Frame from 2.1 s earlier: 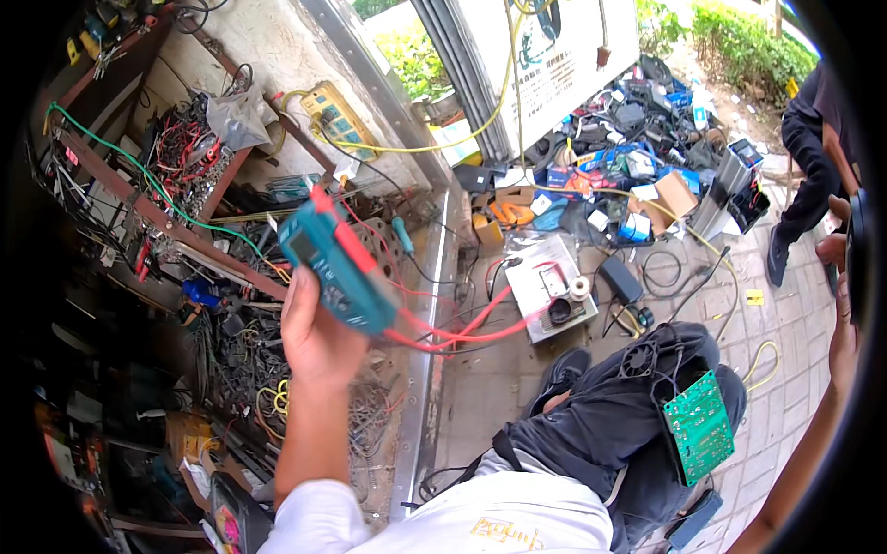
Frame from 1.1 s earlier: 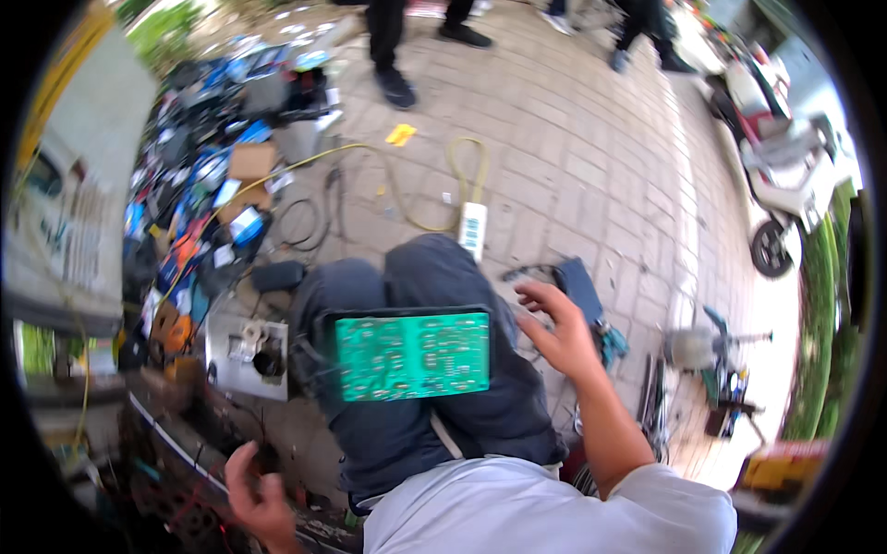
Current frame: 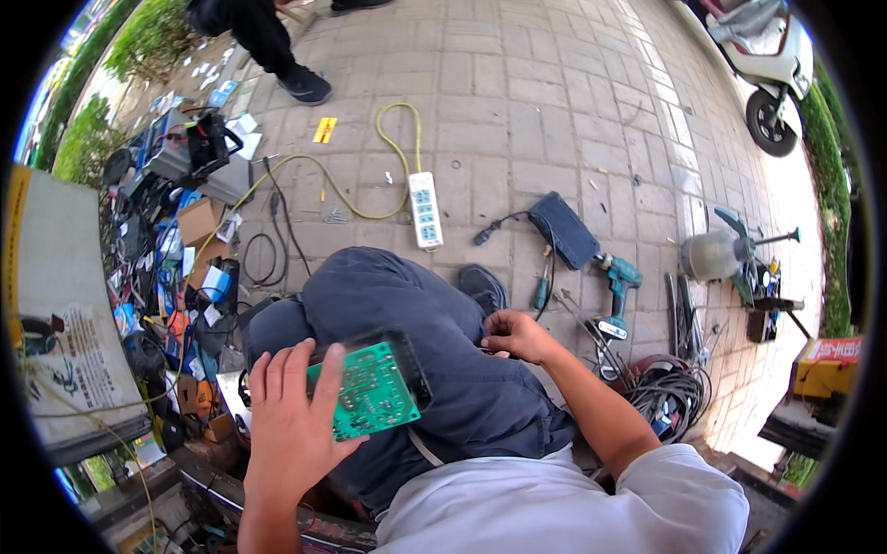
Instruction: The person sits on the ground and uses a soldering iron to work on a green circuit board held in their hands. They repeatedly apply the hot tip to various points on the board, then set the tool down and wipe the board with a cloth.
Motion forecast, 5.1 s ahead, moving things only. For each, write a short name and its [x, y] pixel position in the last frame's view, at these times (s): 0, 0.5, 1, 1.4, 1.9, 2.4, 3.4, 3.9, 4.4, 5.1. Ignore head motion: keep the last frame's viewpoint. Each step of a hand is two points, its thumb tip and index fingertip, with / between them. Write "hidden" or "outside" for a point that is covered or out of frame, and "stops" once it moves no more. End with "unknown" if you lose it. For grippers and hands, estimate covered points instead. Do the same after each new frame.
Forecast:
green circuit board: [366, 391] [372, 409] [341, 386] stops
teal-handled soldering iron: [209, 541] [209, 541] [209, 541] [209, 541] [209, 541] [213, 534] [274, 460] [276, 438] [253, 476] [284, 472]
black power cord with plug: [552, 256] [539, 280] [476, 291] hidden hidden hidden hidden hidden hidden [499, 322]
black plastic charger casing: [402, 366] [418, 380] [361, 392] [313, 399] stops
left hand: [356, 440]/[333, 350] [327, 426]/[364, 358] [413, 457]/[374, 408] [290, 439]/[294, 433] [238, 507]/[237, 510] [224, 532]/[225, 526] [300, 464]/[309, 462] [298, 443]/[311, 442] [304, 498]/[313, 484] [398, 498]/[373, 437]
right hand: [482, 343]/[483, 337] [478, 335]/[481, 331] [469, 357]/[473, 350] [524, 411]/[520, 392] [500, 445]/[482, 439] [502, 435]/[483, 415] [502, 437]/[496, 413] [508, 433]/[493, 413] [504, 420]/[490, 397] [437, 420]/[434, 407]

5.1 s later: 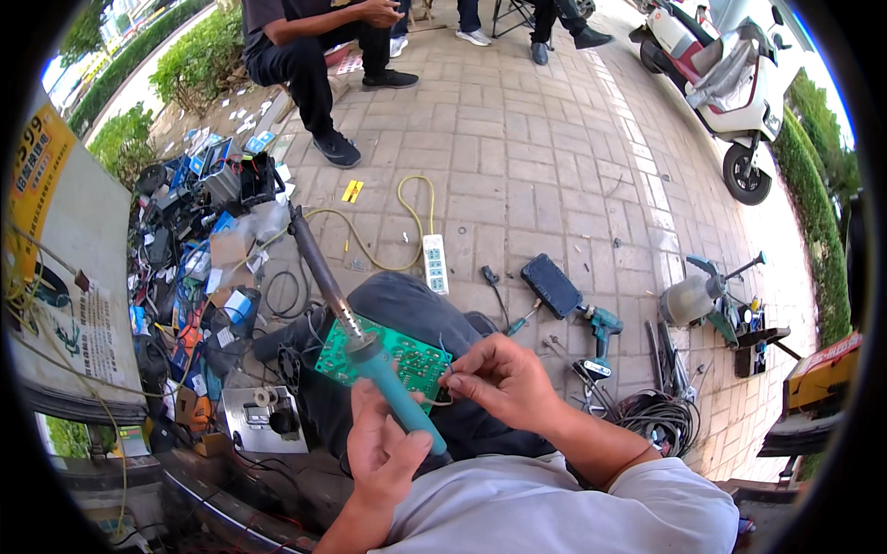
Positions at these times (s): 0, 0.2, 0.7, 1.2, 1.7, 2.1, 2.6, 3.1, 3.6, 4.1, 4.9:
green circuit board: [388, 359] [388, 359] [388, 359] [383, 367] [361, 367] [331, 365] [351, 346] [347, 349] [332, 358] [353, 351] [356, 353]
teal-handled soldering iron: [363, 349] [407, 331] [525, 307] [444, 331] [438, 311] [426, 319] [518, 339] [540, 311] [469, 276] [541, 259] [405, 288]
black power cord with plug: [500, 302] [501, 303] [497, 307] [488, 305] [470, 290] [458, 307] [492, 313] [513, 298] [525, 296] [494, 286] [478, 307]
left hand: [423, 436]/[405, 387] [440, 421]/[435, 383] [453, 412]/[446, 383] [429, 421]/[398, 398] [382, 417]/[364, 403] [328, 398]/[293, 380] [345, 380]/[324, 381] [325, 373]/[318, 357] [300, 385]/[293, 365] [320, 362]/[325, 347] [315, 364]/[326, 343]
right hand: [454, 381]/[452, 370] [442, 393]/[440, 380] [488, 357]/[479, 352] [453, 369]/[437, 346] [430, 370]/[411, 335] [420, 397]/[424, 376] [472, 385]/[484, 377] [494, 333]/[500, 331] [452, 307]/[455, 304] [497, 335]/[487, 324] [388, 356]/[383, 350]

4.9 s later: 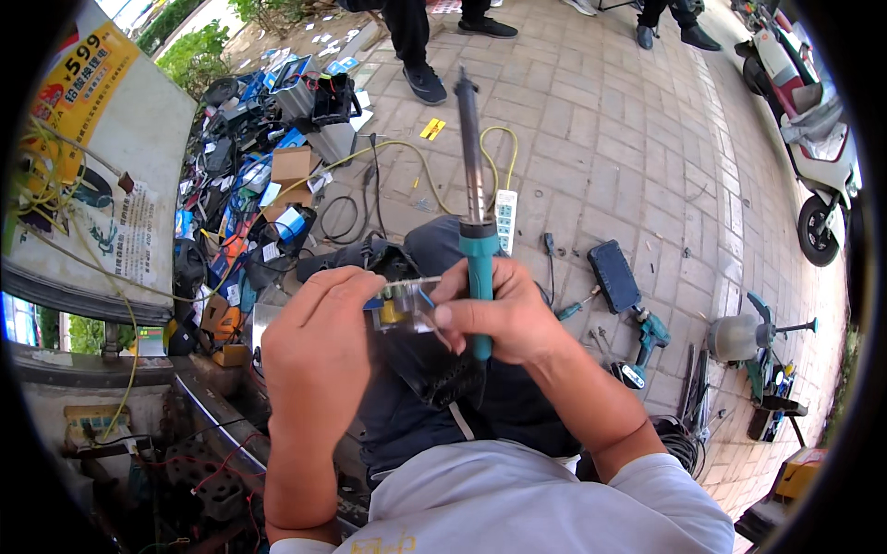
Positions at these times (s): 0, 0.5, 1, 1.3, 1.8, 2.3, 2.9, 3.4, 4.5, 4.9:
green circuit board: [403, 301] [376, 325] [386, 321] [395, 324] [385, 325] [386, 322] [389, 322] [389, 321] [391, 324] [384, 351]
teal-handled soldering iron: [478, 238] [481, 307] [489, 317] [499, 323] [594, 270] [698, 243] [597, 325] [587, 323] [595, 324] [584, 345]
black power cord with plug: [552, 281] [548, 281] [554, 286] [553, 280] [548, 332] [545, 330] [541, 324] [543, 317] stops
left hand: [352, 302]/[371, 282] [404, 363]/[389, 352] [409, 360]/[397, 355] [419, 369]/[411, 361] [407, 380]/[401, 378] [405, 378]/[401, 372] [410, 383]/[402, 377] [410, 382]/[402, 376] [417, 377]/[408, 372] [412, 413]/[408, 408]
right hand: [438, 311]/[433, 302] [408, 369]/[418, 368] [425, 379]/[425, 365] [426, 379]/[431, 382] [599, 335]/[601, 277] [674, 282]/[701, 265] [651, 321]/[619, 301] [632, 326]/[613, 303] [637, 325]/[621, 302] [629, 337]/[607, 317]

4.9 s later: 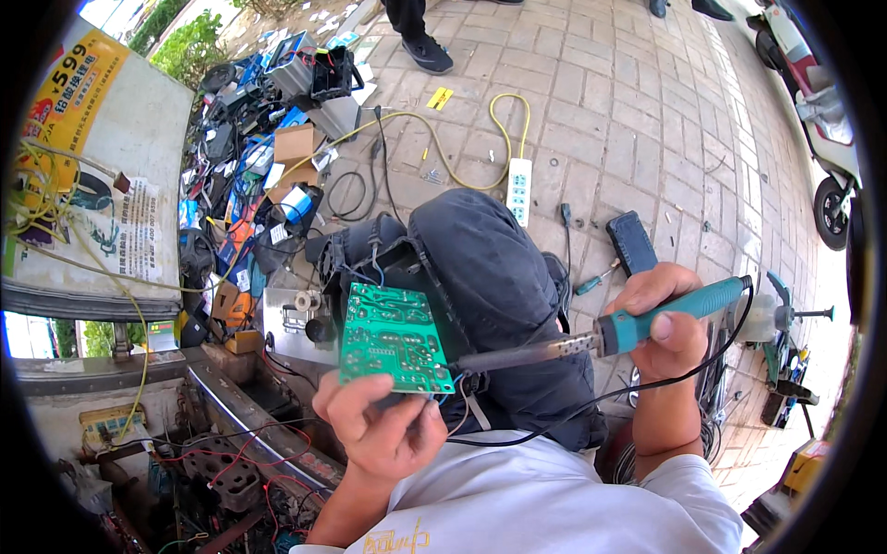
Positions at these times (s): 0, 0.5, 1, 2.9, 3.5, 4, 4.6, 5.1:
green circuit board: [394, 339] [401, 355] [404, 350] [401, 334] [409, 319] [408, 309] stops
teal-handled soldering iron: [613, 334] [598, 370] [595, 351] [510, 295] [497, 303] [516, 268] [518, 257] [517, 256]
black power cord with plug: [565, 298] [559, 310] [561, 309] [571, 289] [571, 290] [571, 269] [554, 266] [553, 267]
left hand: [425, 406]/[421, 401] [443, 424]/[434, 413] [436, 418]/[434, 414] [434, 399]/[429, 392] [442, 377]/[435, 367] [463, 393]/[461, 378] [429, 360]/[422, 349] [423, 357]/[418, 346]
right hand: [662, 328]/[638, 303] [642, 366]/[619, 343] [635, 326]/[608, 327] [500, 343]/[501, 324] [471, 362]/[487, 350] [469, 334]/[496, 308] [471, 325]/[503, 293] [468, 323]/[500, 290]

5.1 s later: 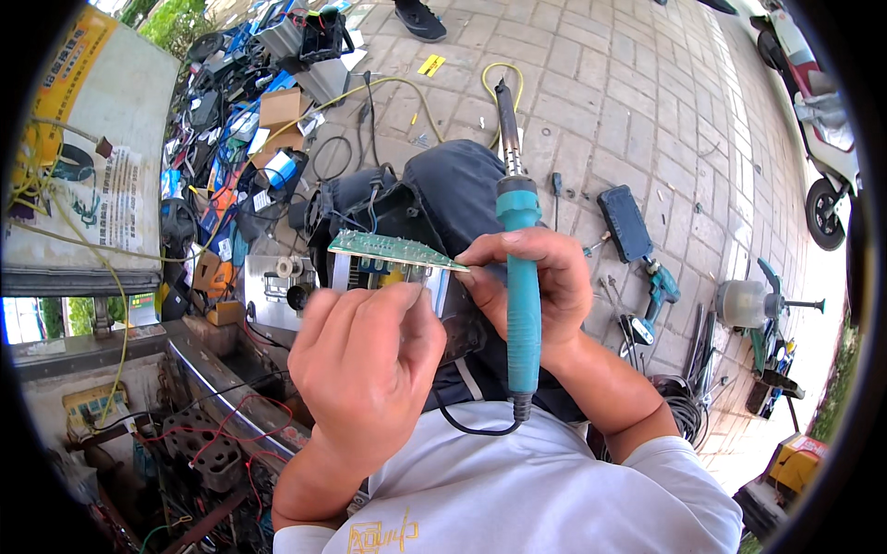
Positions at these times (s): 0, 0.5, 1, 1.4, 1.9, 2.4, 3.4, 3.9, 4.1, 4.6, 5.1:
green circuit board: [396, 256] [402, 266] [404, 265] [400, 265] [400, 265] [401, 264] [407, 265] [412, 260] [419, 256] [412, 231] [406, 231]
teal-handled soldering iron: [517, 202] [603, 229] [646, 301] [637, 303] [640, 303] [642, 302] [663, 267] [536, 233] [515, 205] [523, 179] [526, 181]
black power cord with plug: [556, 215] [560, 273] [569, 265] [569, 264] [569, 265] [569, 264] [565, 272] [564, 217] [554, 210] hidden hidden
left hand: [412, 312]/[407, 297] [408, 320]/[403, 319] [404, 326]/[406, 319] [404, 325]/[408, 318] [406, 325]/[409, 318] [411, 321]/[417, 307] [415, 321]/[415, 313] [419, 307]/[418, 298] [422, 289]/[420, 279] [430, 371]/[424, 353] [448, 306]/[456, 289]
right hand: [461, 276]/[498, 236] [634, 339]/[632, 267] [709, 325]/[679, 274] [702, 333]/[666, 287] [701, 322]/[675, 282] [707, 334]/[673, 285] [724, 295]/[684, 248] [498, 323]/[529, 255] [468, 305]/[492, 239] [493, 245]/[515, 199] [500, 241]/[525, 197]

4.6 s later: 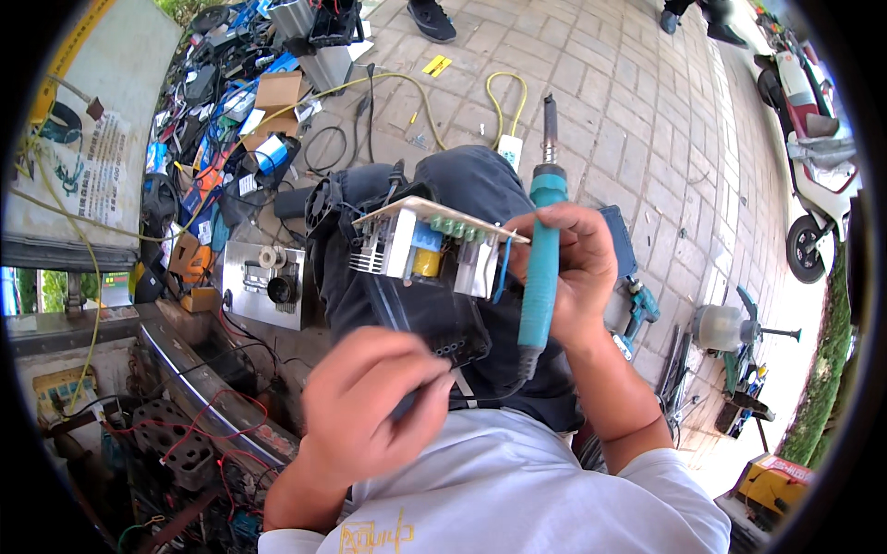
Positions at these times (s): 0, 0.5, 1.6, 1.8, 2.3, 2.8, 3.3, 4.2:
green circuit board: [438, 235] [426, 236] [435, 241] [435, 243] [424, 268] [400, 261] [418, 252] [414, 249]
teal-handled soldering iron: [547, 194] [549, 195] [550, 197] [551, 198] [547, 233] [545, 268] [541, 235] [597, 320]
small round flux tin: [281, 289] [281, 289] [281, 289] [281, 289] [281, 289] [281, 289] [281, 289] [260, 289]
left hand: [442, 382]/[440, 364] [452, 314]/[460, 297] [440, 299]/[455, 321] [440, 300]/[456, 315] [323, 281]/[377, 301] [344, 287]/[385, 244] [368, 301]/[369, 315] [288, 299]/[246, 282]
right hand: [509, 256]/[539, 213] [514, 252]/[547, 211] [515, 253]/[547, 212] [516, 256]/[547, 215] [508, 311]/[540, 251] [502, 339]/[519, 310] [509, 302]/[533, 263] [600, 394]/[641, 327]

